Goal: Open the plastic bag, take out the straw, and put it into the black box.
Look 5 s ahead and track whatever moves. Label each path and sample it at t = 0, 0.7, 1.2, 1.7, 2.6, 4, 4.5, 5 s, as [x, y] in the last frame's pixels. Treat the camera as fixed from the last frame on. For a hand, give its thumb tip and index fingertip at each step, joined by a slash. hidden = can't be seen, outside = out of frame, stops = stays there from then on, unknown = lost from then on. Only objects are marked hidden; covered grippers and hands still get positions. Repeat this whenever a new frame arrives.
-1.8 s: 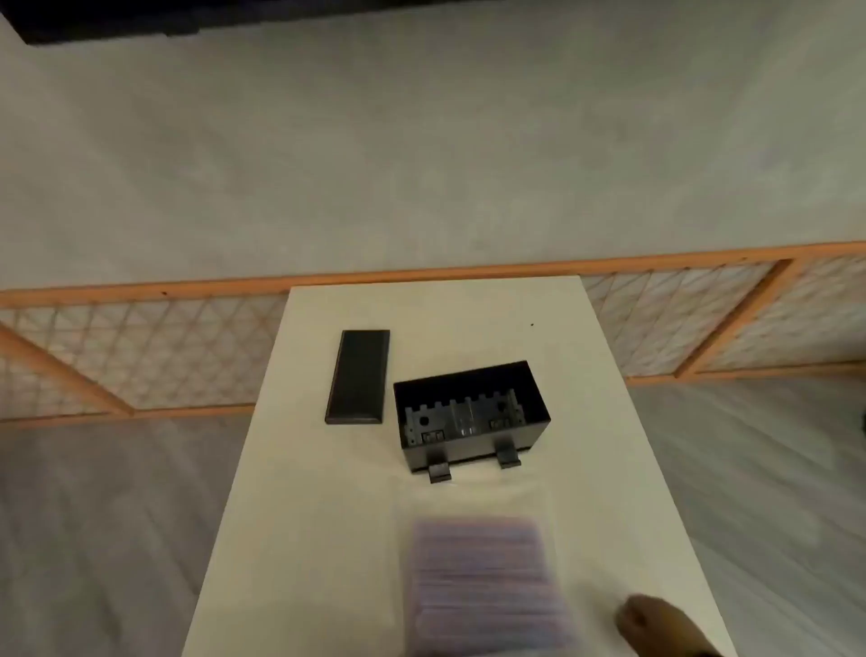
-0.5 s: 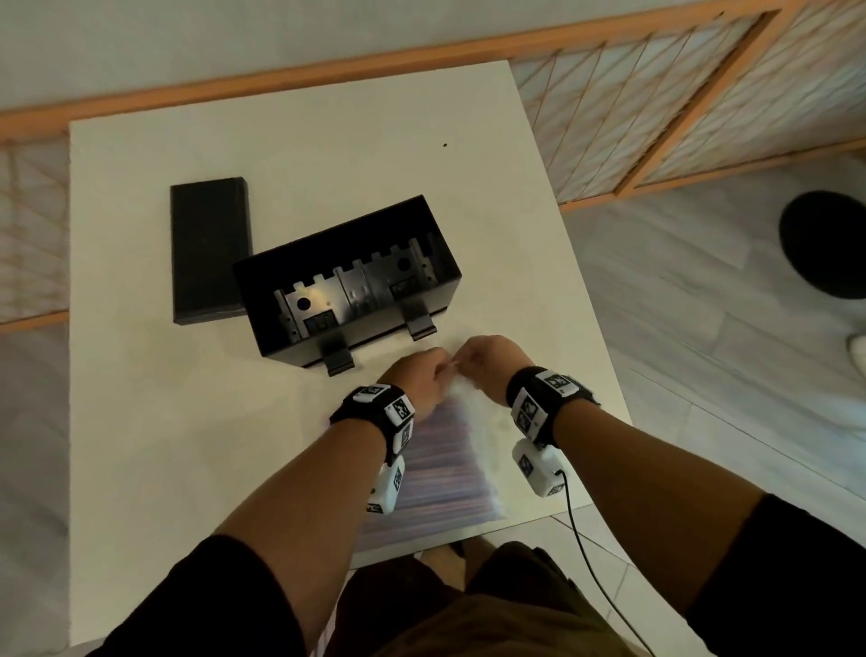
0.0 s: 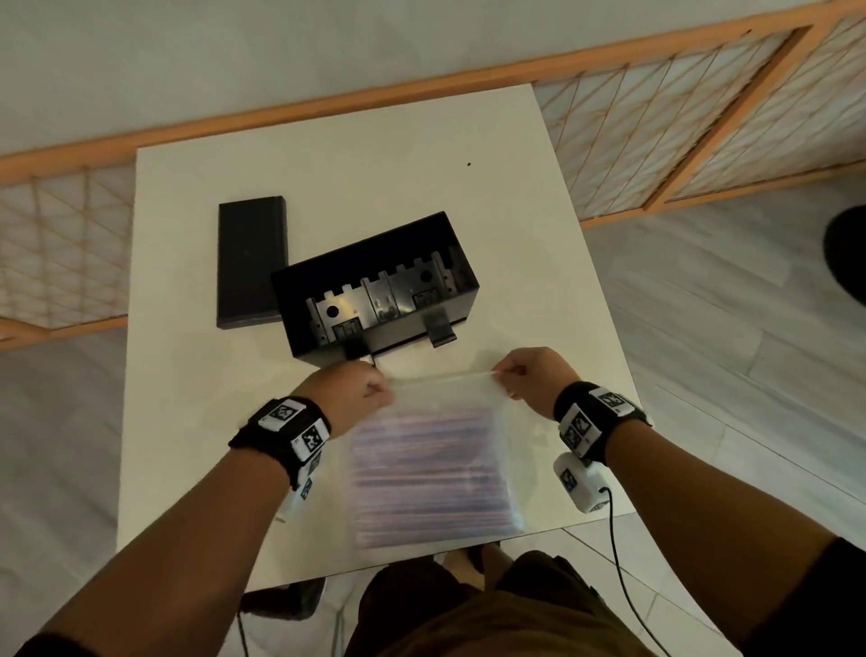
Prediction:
clear plastic bag: [433, 458] [434, 450] [414, 431] [403, 416] [383, 436] [359, 487] [314, 433] [310, 413]
bundle of pink and blue straws: [433, 478] [434, 462] [411, 448] [400, 424] [374, 441] [358, 451] [337, 415] [336, 391]
left hand: [397, 394]/[384, 401] [370, 407]/[377, 384] [331, 408]/[323, 408] [316, 407]/[328, 407] [299, 445]/[309, 449] [264, 419]/[315, 445] [216, 366]/[263, 377] [182, 288]/[231, 324]
right hand: [499, 375]/[498, 383] [482, 368]/[495, 383] [508, 370]/[501, 366] [486, 383]/[457, 386] [405, 452]/[389, 428] [361, 523]/[344, 420] [307, 496]/[307, 400] [292, 421]/[302, 367]

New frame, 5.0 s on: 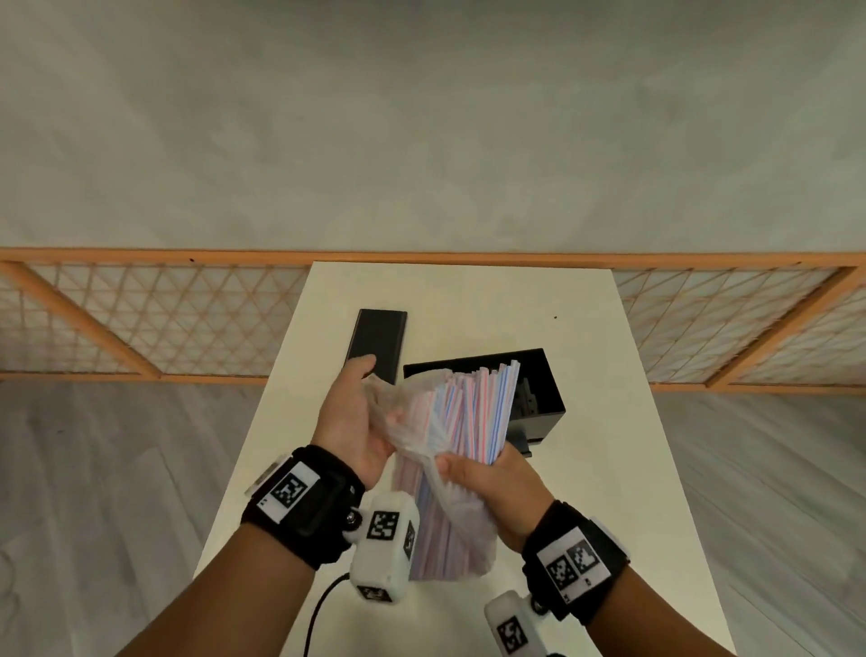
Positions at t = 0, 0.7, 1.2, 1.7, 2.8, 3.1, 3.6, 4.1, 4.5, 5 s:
clear plastic bag: [430, 474] [423, 420] [417, 438] [415, 410] [438, 418] [391, 372] [449, 388] [431, 388] [451, 394] [452, 393]
bundle of pink and blue straws: [457, 461] [462, 420] [459, 431] [456, 409] [466, 415] [469, 420] [470, 410] [470, 406] stops
left hand: [387, 360]/[405, 390] [418, 362]/[425, 370] [456, 363]/[444, 387] [417, 327]/[415, 353] [502, 360]/[476, 367] [493, 372]/[467, 372] [492, 347]/[461, 330] [426, 336]/[366, 321] [449, 337]/[422, 322] [431, 357]/[437, 323]
right hand: [433, 469]/[436, 435] [436, 417]/[429, 399] [432, 432]/[431, 409] [428, 399]/[418, 388] [482, 363]/[435, 367] [502, 361]/[437, 367] [503, 368]/[441, 375] [495, 388]/[425, 405] [491, 392]/[441, 459] [460, 444]/[476, 367]

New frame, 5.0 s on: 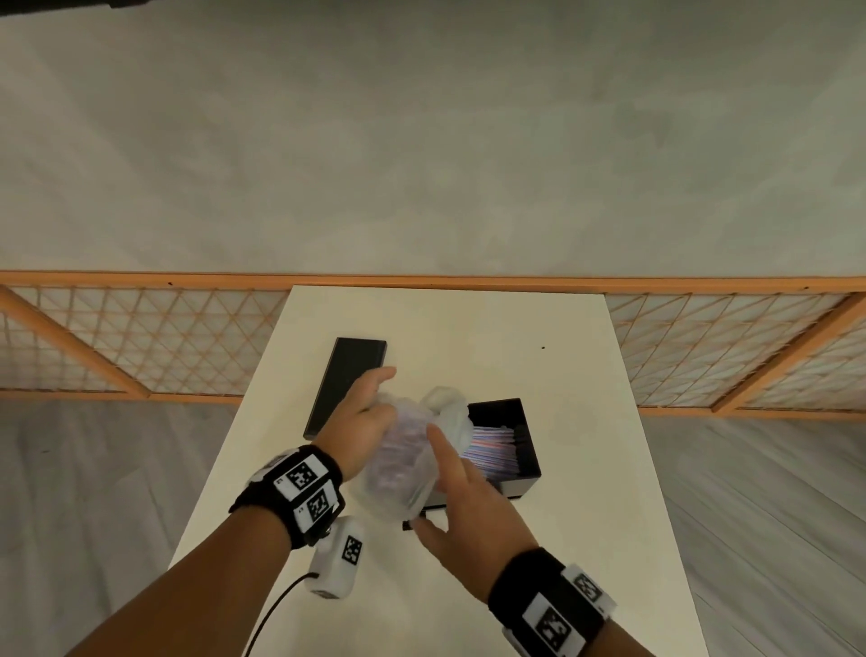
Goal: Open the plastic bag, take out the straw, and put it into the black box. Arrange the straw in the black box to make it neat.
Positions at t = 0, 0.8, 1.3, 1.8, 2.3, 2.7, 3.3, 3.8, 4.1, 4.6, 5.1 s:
clear plastic bag: [410, 451] [350, 402] [280, 420] [267, 567] [260, 506] [275, 514] stops
bundle of pink and blue straws: [467, 454] [467, 454] [467, 454] [467, 454] [467, 454] [467, 454] [450, 501] [439, 496] [443, 490] [435, 487] [445, 485]
open black box: [476, 454] [476, 454] [476, 454] [476, 454] [476, 454] [463, 456] [471, 521] [469, 532] [475, 531] stops
left hand: [389, 409]/[398, 368] [298, 353]/[308, 374] [195, 391]/[211, 398] [281, 571]/[284, 581] [268, 511]/[254, 527] [249, 509]/[229, 533] [234, 486]/[202, 518] [444, 598]/[452, 592] [432, 552]/[438, 546] [464, 582]/[424, 552] [433, 562]/[432, 544]
right hand: [414, 513]/[434, 425] [350, 468]/[347, 440] [297, 547]/[304, 484] [303, 551]/[310, 530] [417, 518]/[415, 487] [475, 505]/[466, 491] [494, 582]/[484, 581] [500, 526]/[493, 516] [501, 541]/[499, 527] [476, 554]/[487, 550] [480, 567]/[499, 577]

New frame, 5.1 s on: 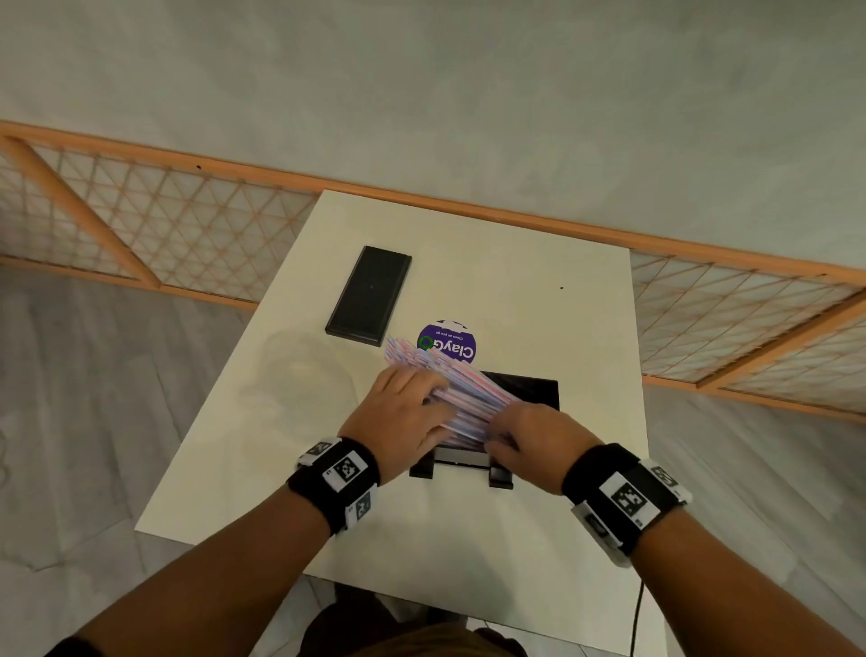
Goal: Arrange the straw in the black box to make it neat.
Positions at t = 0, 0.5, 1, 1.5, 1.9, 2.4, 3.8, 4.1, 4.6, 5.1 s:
left hand: [447, 433]/[447, 420] [475, 440]/[482, 388] [467, 432]/[470, 390] [466, 431]/[465, 374] [453, 424]/[432, 355] [421, 430]/[390, 400] [410, 424]/[405, 402] [411, 424]/[398, 406] [399, 433]/[397, 435] [451, 451]/[452, 451]
right hand: [489, 441]/[504, 452] [463, 476]/[463, 434] [468, 469]/[465, 420] [464, 453]/[481, 443] [483, 429]/[490, 424] [456, 434]/[471, 453] [467, 449]/[457, 449] [450, 467]/[450, 461] [417, 459]/[433, 439] [438, 480]/[455, 452]

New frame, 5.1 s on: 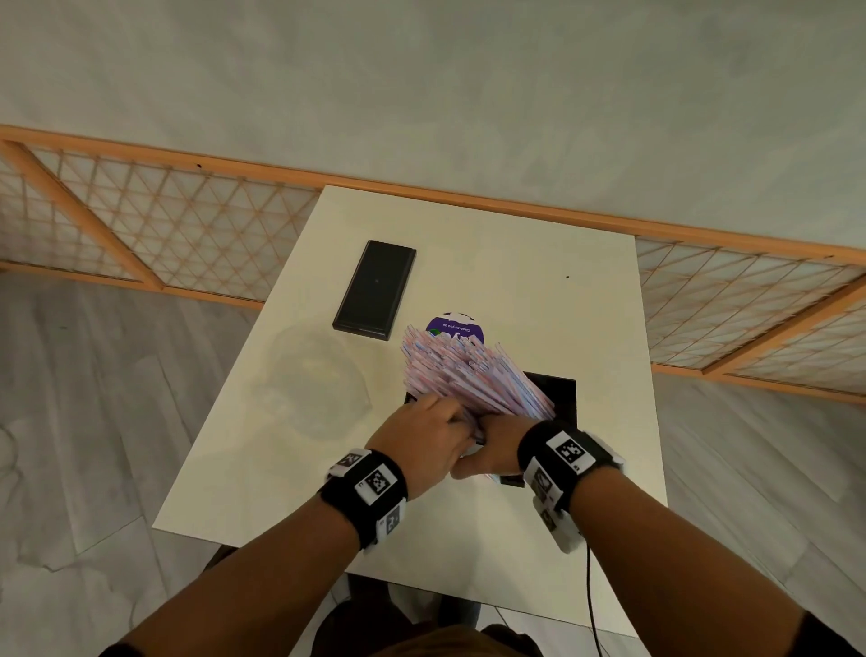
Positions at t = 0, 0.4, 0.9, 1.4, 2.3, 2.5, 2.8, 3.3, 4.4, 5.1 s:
left hand: [465, 441]/[465, 442] [467, 440]/[457, 433] [459, 449]/[438, 433] [452, 439]/[431, 439] [454, 425]/[425, 389] [441, 428]/[411, 362] [473, 453]/[482, 391] [455, 419]/[459, 412] [460, 425]/[455, 408] [509, 449]/[502, 443]
right hand: [453, 471]/[468, 442] [460, 468]/[482, 458] [487, 451]/[497, 428] [549, 436]/[553, 436] [488, 424]/[489, 419] [483, 422]/[490, 418] [479, 414]/[486, 416] [477, 465]/[492, 429] [502, 448]/[505, 417] [576, 420]/[562, 418]

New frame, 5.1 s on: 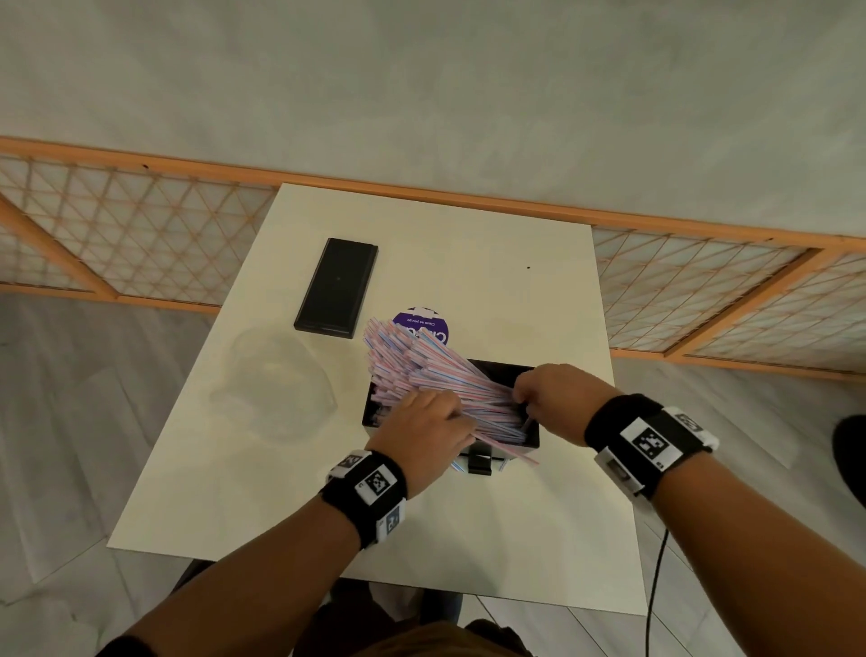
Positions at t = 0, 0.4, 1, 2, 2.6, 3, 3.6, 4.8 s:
single striped straw: hidden [532, 394] [466, 407] [479, 408] hidden hidden hidden hidden
left hand: [470, 437]/[465, 432] [456, 406]/[448, 409] [399, 410]/[408, 369] [434, 398]/[435, 396] [421, 419]/[399, 393] [427, 423]/[422, 371] [432, 417]/[432, 390] [426, 414]/[436, 381]
right hand: [534, 405]/[521, 404] [550, 348]/[527, 347] [520, 368]/[508, 372] [517, 366]/[508, 366] [460, 403]/[471, 396] [461, 409]/[471, 410] [476, 418]/[480, 411] [471, 421]/[474, 399]

